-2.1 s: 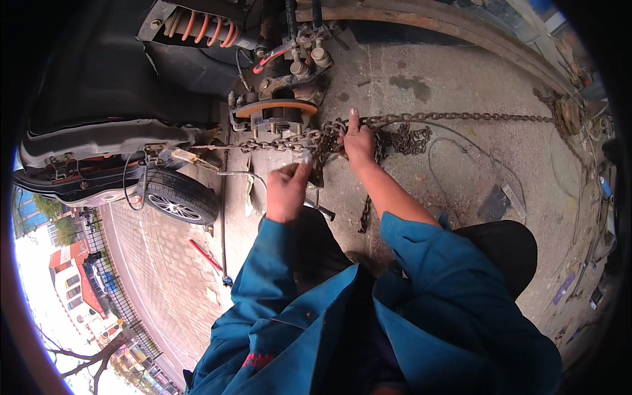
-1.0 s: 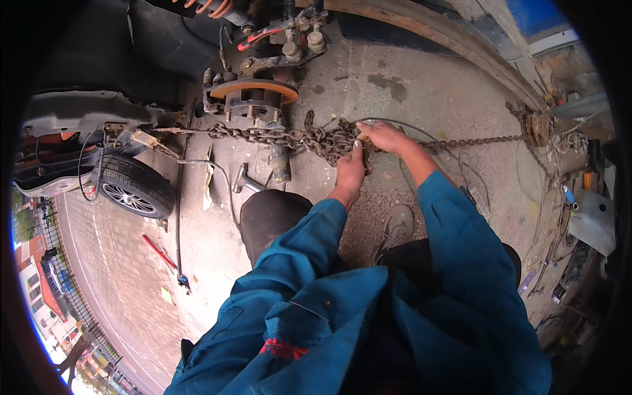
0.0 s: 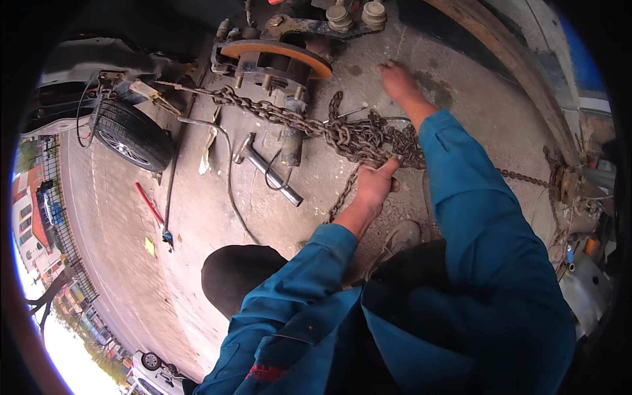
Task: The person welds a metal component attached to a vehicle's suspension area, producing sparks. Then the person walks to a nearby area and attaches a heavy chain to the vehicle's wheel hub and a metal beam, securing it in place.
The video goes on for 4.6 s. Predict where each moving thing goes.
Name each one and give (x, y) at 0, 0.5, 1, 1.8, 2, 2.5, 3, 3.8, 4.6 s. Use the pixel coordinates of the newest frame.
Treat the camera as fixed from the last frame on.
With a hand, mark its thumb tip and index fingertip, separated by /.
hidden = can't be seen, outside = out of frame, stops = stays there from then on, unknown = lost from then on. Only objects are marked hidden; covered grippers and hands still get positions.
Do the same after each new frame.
small metal wrench: (383, 66) (379, 113) (380, 132) hidden hidden hidden hidden hidden hidden
left hand: (399, 159)/(395, 164) (400, 153)/(394, 158) (401, 153)/(399, 162) (402, 162)/(401, 168) (404, 164)/(401, 168) (363, 162)/(359, 136) (364, 157)/(369, 138) (363, 163)/(367, 147) (363, 157)/(367, 145)
right hand: (386, 76)/(379, 67) (383, 117)/(380, 111) (382, 134)/(384, 127) (381, 162)/(382, 134) (383, 161)/(383, 134) (381, 162)/(384, 146) (382, 160)/(388, 146) (431, 170)/(429, 163) (371, 165)/(377, 160)

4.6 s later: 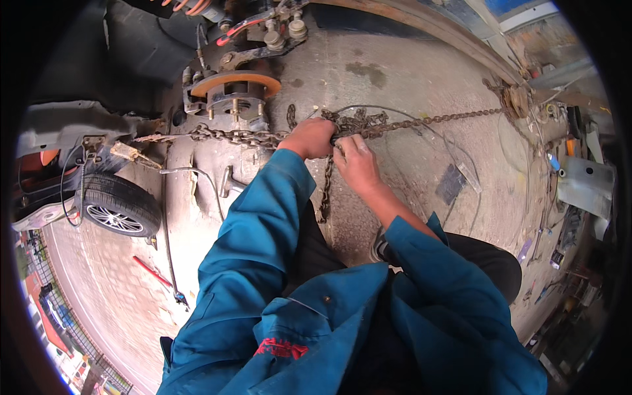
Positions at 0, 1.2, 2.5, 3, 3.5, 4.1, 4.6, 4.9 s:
right hand: (338, 149)/(341, 143) (343, 149)/(349, 147) (341, 144)/(335, 152) (340, 146)/(335, 146) (339, 145)/(333, 150) (349, 140)/(333, 153) (345, 143)/(331, 153) (344, 145)/(330, 157)

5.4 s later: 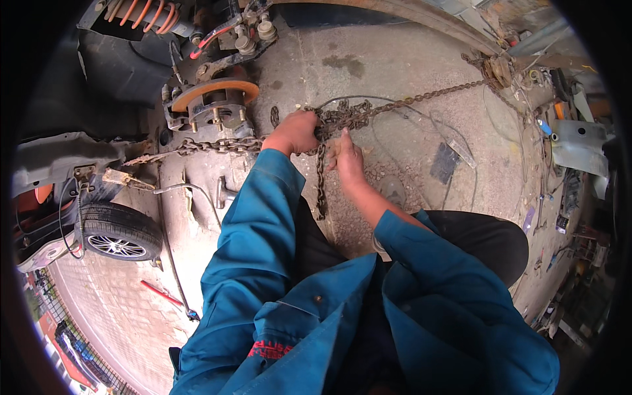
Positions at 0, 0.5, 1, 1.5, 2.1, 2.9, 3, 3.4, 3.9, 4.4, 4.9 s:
heavy rusty pulling chain: (320, 132) (320, 133) (320, 133) (321, 133) (320, 133) (320, 133) (320, 133) (320, 135) (304, 112) (376, 91) (376, 91)
thin chain loop: (350, 116) (350, 116) (350, 116) (350, 116) (350, 116) (350, 116) (350, 116) (350, 116) (341, 118) (349, 138) (425, 149)
left hand: (314, 141)/(317, 127) (314, 142)/(317, 127) (313, 144)/(318, 127) (313, 143)/(317, 129) (314, 144)/(317, 126) (314, 146)/(316, 130) (314, 147)/(315, 131) (313, 146)/(315, 131) (302, 113)/(303, 99) (324, 146)/(325, 137) (407, 168)/(393, 173)
right hand: (342, 130)/(322, 148) (336, 134)/(318, 149) (342, 131)/(324, 145) (337, 134)/(320, 152) (337, 130)/(320, 153) (333, 128)/(319, 157) (336, 127)/(322, 153) (333, 129)/(319, 152) (349, 132)/(345, 114) (356, 158)/(355, 154) (440, 141)/(437, 142)

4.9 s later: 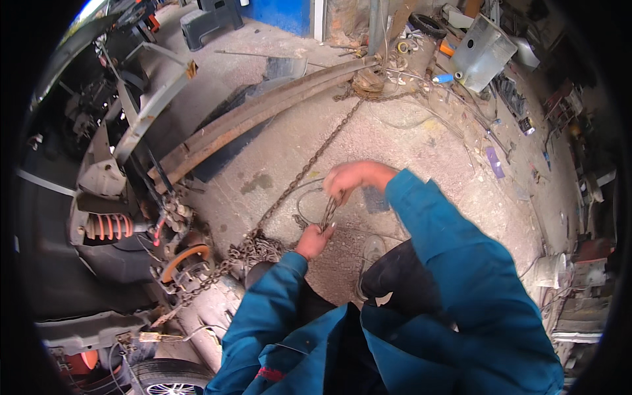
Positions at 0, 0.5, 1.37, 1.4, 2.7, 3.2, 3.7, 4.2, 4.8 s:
thin chain loop: (328, 212) (318, 164) (284, 148) (283, 147) (287, 149) (285, 146) (287, 142) (284, 142) (353, 111)
rusty chain hoist: (369, 82) (369, 82) (367, 86) (366, 86) (367, 95) (367, 95) (368, 97) (367, 88) (367, 88)
left hand: (335, 230)/(329, 240) (319, 158)/(324, 174) (269, 120)/(267, 112) (269, 120)/(267, 112) (268, 120)/(266, 114) (268, 120)/(267, 113) (269, 120)/(269, 112) (269, 119)/(268, 113) (348, 100)/(350, 110)
right hand: (335, 197)/(334, 199) (384, 137)/(384, 142) (380, 90)/(378, 101) (379, 89)/(377, 100) (393, 136)/(394, 132) (386, 94)/(391, 89) (381, 96)/(380, 106) (330, 116)/(329, 118) (361, 106)/(355, 112)

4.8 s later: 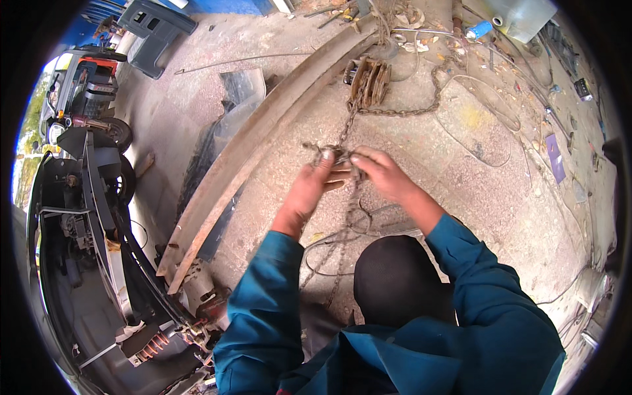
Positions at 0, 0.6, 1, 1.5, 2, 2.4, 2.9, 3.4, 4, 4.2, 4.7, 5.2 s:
thin chain loop: (343, 163) (383, 170) (378, 173) (354, 170) (353, 170) (345, 173) (348, 177) (345, 168) (344, 171) (339, 181) (328, 198) (300, 261)
left hand: (329, 153)/(341, 155) (370, 188)/(369, 186) (360, 189)/(363, 195) (313, 201)/(324, 208) (335, 220)/(338, 225) (325, 224)/(330, 229) (336, 230)/(335, 224) (333, 210)/(330, 194) (323, 190)/(322, 178) (321, 195)/(319, 191) (321, 228)/(320, 227) (294, 279)/(299, 269)
right hand: (353, 156)/(347, 165) (394, 129)/(390, 138) (387, 145)/(383, 150) (409, 69)/(403, 72) (394, 49)/(391, 49) (390, 49)/(390, 48) (394, 65)/(397, 65) (397, 95)/(396, 91) (376, 132)/(375, 133) (366, 159)/(367, 158) (325, 238)/(334, 234) (279, 306)/(291, 294)

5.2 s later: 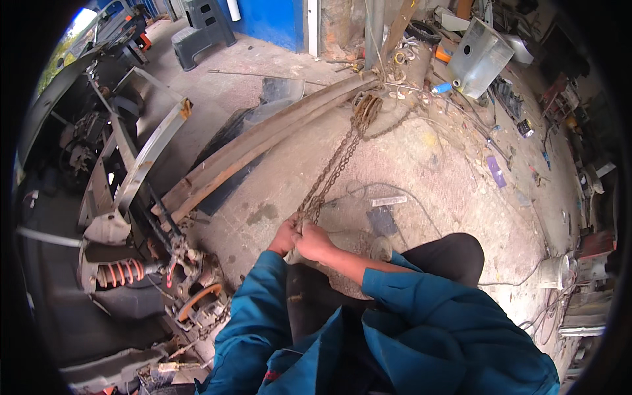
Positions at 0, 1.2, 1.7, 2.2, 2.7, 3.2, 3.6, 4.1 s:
thin chain loop: (318, 197) (284, 179) (296, 193) (292, 173) (301, 193) (293, 209) (302, 210) (305, 206)
left hand: (305, 221)/(309, 216) (274, 195)/(265, 201) (286, 216)/(280, 221) (279, 184)/(279, 180) (295, 212)/(287, 196) (279, 239)/(283, 234) (290, 251)/(292, 251) (295, 217)/(294, 222)
right hand: (295, 234)/(304, 229) (291, 269)/(294, 254) (311, 177)/(306, 181) (274, 220)/(278, 225) (249, 300)/(254, 296) (271, 292)/(275, 293) (321, 192)/(315, 196) (294, 244)/(298, 241)

